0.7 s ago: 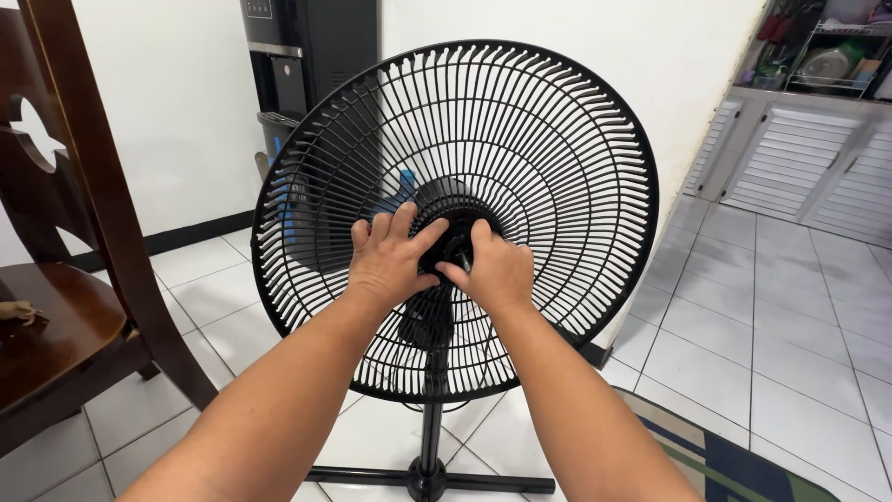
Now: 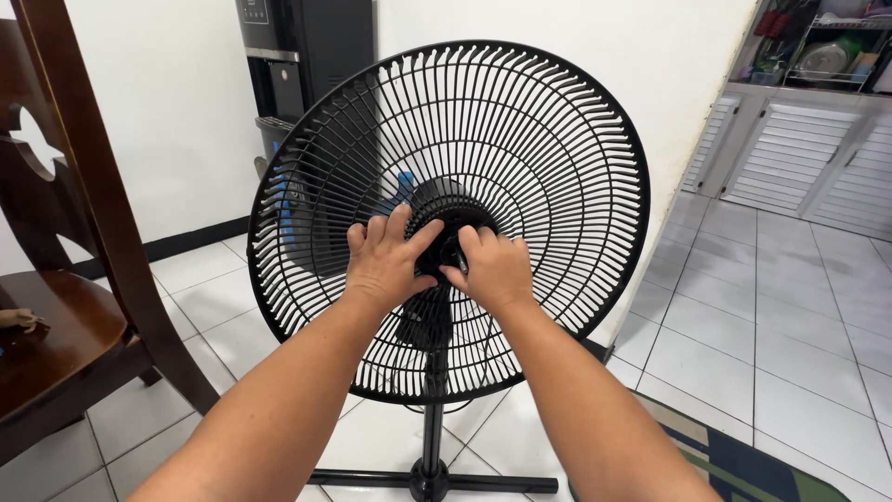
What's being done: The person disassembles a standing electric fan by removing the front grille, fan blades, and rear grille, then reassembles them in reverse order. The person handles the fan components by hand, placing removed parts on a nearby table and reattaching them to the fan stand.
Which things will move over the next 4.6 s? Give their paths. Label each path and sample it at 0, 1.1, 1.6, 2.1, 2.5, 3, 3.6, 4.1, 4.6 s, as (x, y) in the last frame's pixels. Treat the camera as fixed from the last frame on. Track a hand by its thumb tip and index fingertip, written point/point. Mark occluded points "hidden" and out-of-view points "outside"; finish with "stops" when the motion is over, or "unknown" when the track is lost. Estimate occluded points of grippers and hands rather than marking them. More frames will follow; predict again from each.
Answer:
black round rear fan grille: (449, 220) (450, 222) (448, 222) (459, 225) (461, 228) (459, 224) (449, 240) stops
left hand: (429, 287)/(438, 224) (429, 288)/(440, 233) (414, 258)/(421, 212) (309, 154)/(298, 121) (305, 162)/(304, 146) (306, 174)/(304, 156) (300, 180)/(303, 166) (292, 182)/(293, 161) (296, 187)/(298, 167)
right hand: (444, 272)/(467, 240) (443, 268)/(473, 238) (440, 262)/(484, 239) (429, 264)/(488, 237) (461, 231)/(467, 260) (457, 229)/(469, 256) (447, 241)/(488, 254) (464, 231)/(472, 255) (461, 234)/(467, 261)

